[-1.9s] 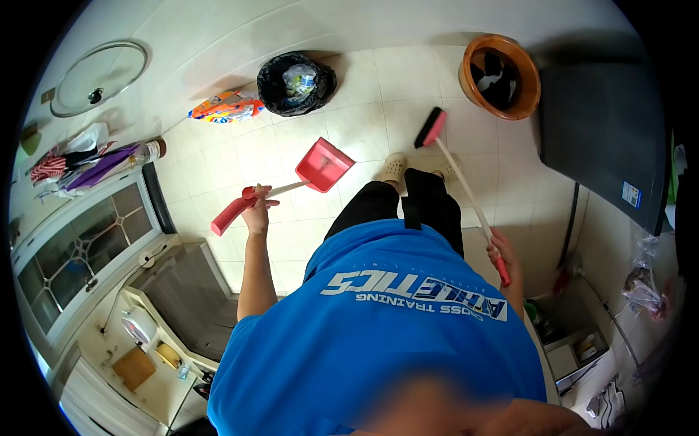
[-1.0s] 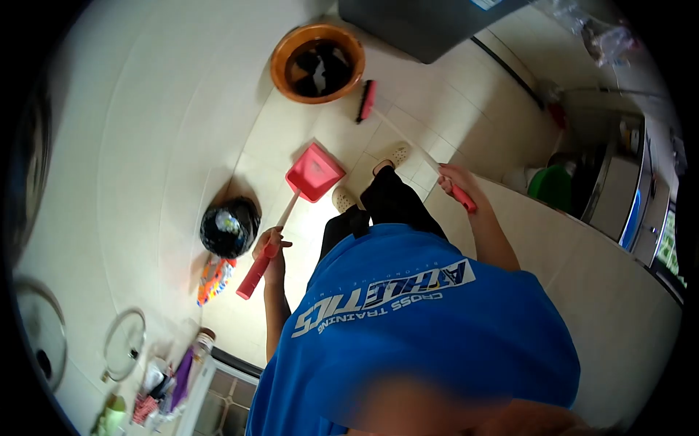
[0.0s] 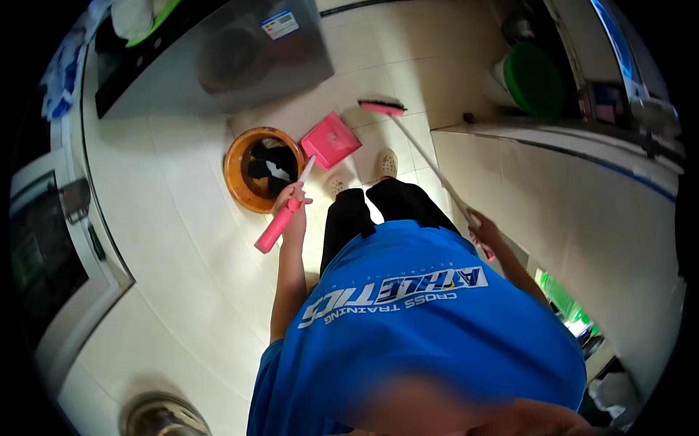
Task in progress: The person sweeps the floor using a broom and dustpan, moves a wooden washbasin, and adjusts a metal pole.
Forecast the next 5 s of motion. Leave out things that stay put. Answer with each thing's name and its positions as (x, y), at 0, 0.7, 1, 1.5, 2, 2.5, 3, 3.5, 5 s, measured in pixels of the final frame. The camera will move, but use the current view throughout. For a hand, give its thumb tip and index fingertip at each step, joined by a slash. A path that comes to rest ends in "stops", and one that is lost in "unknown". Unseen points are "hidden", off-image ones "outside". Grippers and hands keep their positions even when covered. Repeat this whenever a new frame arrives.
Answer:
pink broom with white handle: (430, 163) (421, 172) (427, 170) (444, 161) (457, 155) (451, 143) (443, 139) (453, 145) (416, 219)
pink long-handled dustpan: (329, 144) (354, 159) (368, 146) (410, 93) (416, 82) (409, 79) (409, 79) (405, 82) (410, 133)
left hand: (300, 188)/(303, 187) (317, 161)/(311, 148) (337, 151)/(330, 139) (381, 94)/(374, 87) (393, 70)/(387, 66) (385, 65)/(381, 62) (385, 67)/(381, 63) (384, 69)/(380, 64) (387, 86)/(381, 82)
right hand: (470, 226)/(468, 211) (424, 227)/(428, 216) (428, 216)/(431, 206) (440, 201)/(442, 193) (448, 200)/(451, 193) (434, 188)/(441, 183) (426, 180)/(433, 174) (437, 175)/(443, 172) (402, 269)/(406, 263)

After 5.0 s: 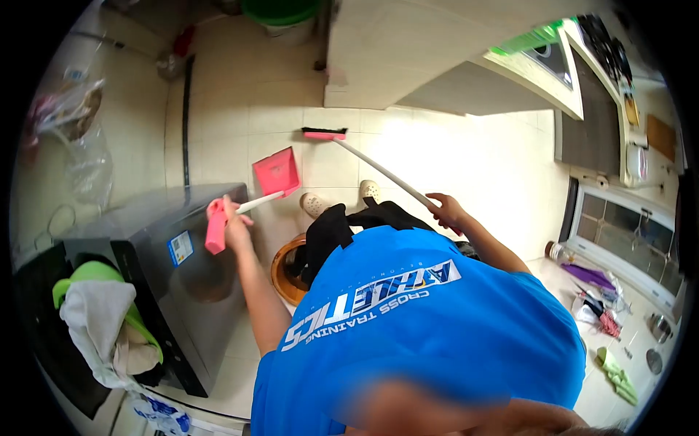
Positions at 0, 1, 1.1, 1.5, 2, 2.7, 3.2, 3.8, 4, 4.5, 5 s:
pink broom with white handle: (384, 171) (456, 164) (456, 161) (464, 155) (437, 163) (426, 169) (362, 132) (318, 123) (288, 136) (256, 122) (188, 128)
pink long-handled dustpan: (277, 175) (288, 172) (289, 171) (290, 170) (287, 173) (283, 177) (283, 194) (284, 213) (281, 217) (272, 220) (270, 210)
left hand: (226, 198)/(223, 200) (275, 194)/(270, 195) (278, 191)/(273, 192) (273, 192)/(270, 193) (267, 208)/(265, 208) (256, 228)/(251, 227) (254, 258)/(248, 257) (240, 279)/(235, 278) (243, 288)/(237, 285) (240, 297)/(229, 301) (127, 226)/(117, 225)
right hand: (429, 207)/(428, 196) (465, 207)/(460, 196) (467, 206)/(462, 195) (483, 199)/(477, 188) (464, 212)/(462, 201) (474, 212)/(469, 203) (403, 156)/(398, 153) (365, 148)/(361, 135) (331, 150)/(331, 141) (293, 97)/(299, 97) (205, 106)/(208, 104)

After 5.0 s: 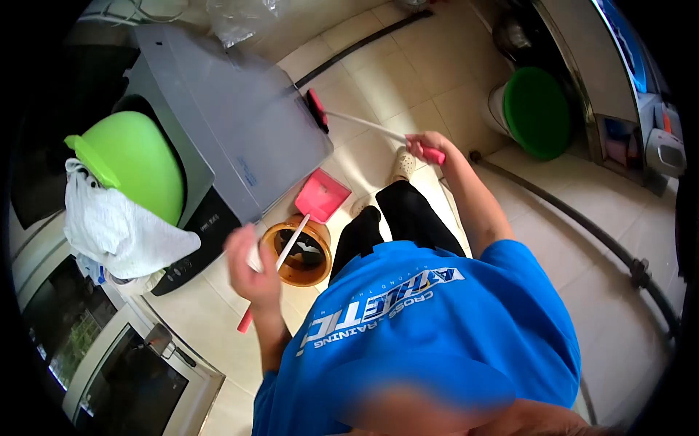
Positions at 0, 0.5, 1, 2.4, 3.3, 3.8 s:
pink broom with white handle: (374, 126) (374, 108) (466, 123) (352, 32) (392, 10) (395, 18)
left hand: (262, 243)/(253, 235) (229, 167)/(204, 151) (224, 166)/(205, 152) (201, 78)/(186, 75) (212, 74)/(197, 74) (212, 75)/(197, 77)
right hand: (406, 136)/(410, 143) (410, 118)/(410, 121) (516, 156)/(515, 164) (391, 55)/(385, 57) (408, 31)/(403, 31) (410, 43)/(404, 43)

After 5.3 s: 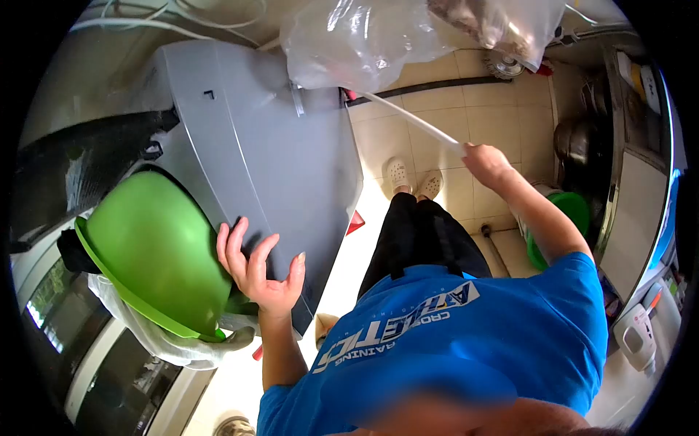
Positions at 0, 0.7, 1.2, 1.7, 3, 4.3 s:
pink broom with white handle: (413, 118) (425, 87) (429, 107) (473, 156) (509, 147) (534, 169)
left hand: (296, 251)/(275, 238) (295, 252)/(275, 240) (300, 253)/(279, 243) (304, 255)/(282, 248) (308, 246)/(293, 242) (303, 247)/(296, 246)
right hand: (468, 158)/(472, 153) (467, 101)/(456, 94) (482, 132)/(471, 121) (531, 217)/(524, 199) (543, 188)/(543, 178) (543, 218)/(544, 218)

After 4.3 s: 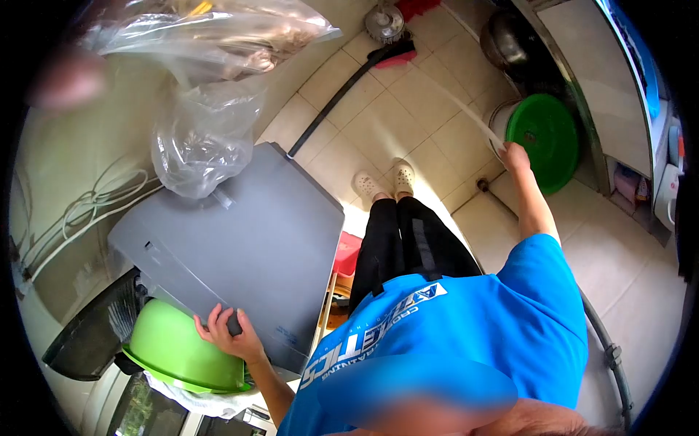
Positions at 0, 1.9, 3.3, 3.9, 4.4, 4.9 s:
pink broom with white handle: (461, 107) (447, 145) (359, 187) (442, 157) (453, 231) (373, 262)
right hand: (503, 148)/(506, 146) (465, 193)/(469, 191) (416, 213)/(420, 211) (490, 195)/(489, 187) (489, 268)/(491, 261) (409, 283)/(407, 285)

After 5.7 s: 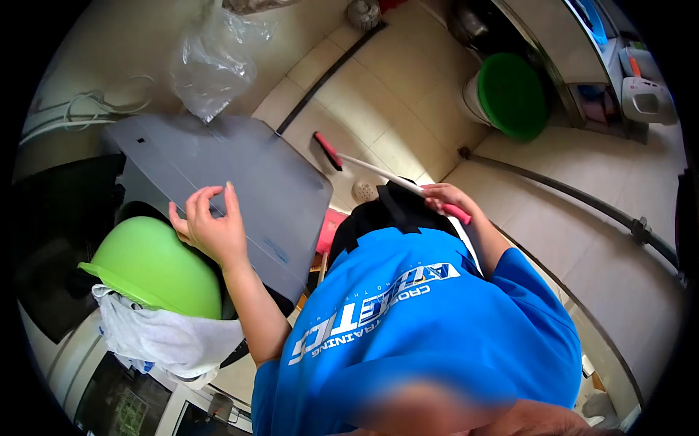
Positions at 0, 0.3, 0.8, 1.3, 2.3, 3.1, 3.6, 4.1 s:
pink broom with white handle: (384, 174) (422, 132) (434, 76) (447, 28) (455, 11) (449, 37) (436, 3) (425, 0)
chrome metal pole with round base: (364, 10) (364, 10) (364, 10) (364, 10) (364, 10) outside outside outside
red cloth rag: (391, 3) (391, 3) (391, 3) (391, 3) (434, 19) (445, 25) (453, 3) (453, 3)
left hand: (227, 186)/(220, 192) (227, 185)/(217, 189) (226, 179)/(219, 180) (297, 95)/(293, 90) outside outside outside outside
right hand: (427, 190)/(425, 192) (450, 160)/(444, 155) (471, 94)/(469, 99) (467, 48)/(466, 52) (467, 23)/(461, 29) (455, 52)/(452, 57) (446, 17)/(442, 23) (434, 13)/(432, 18)

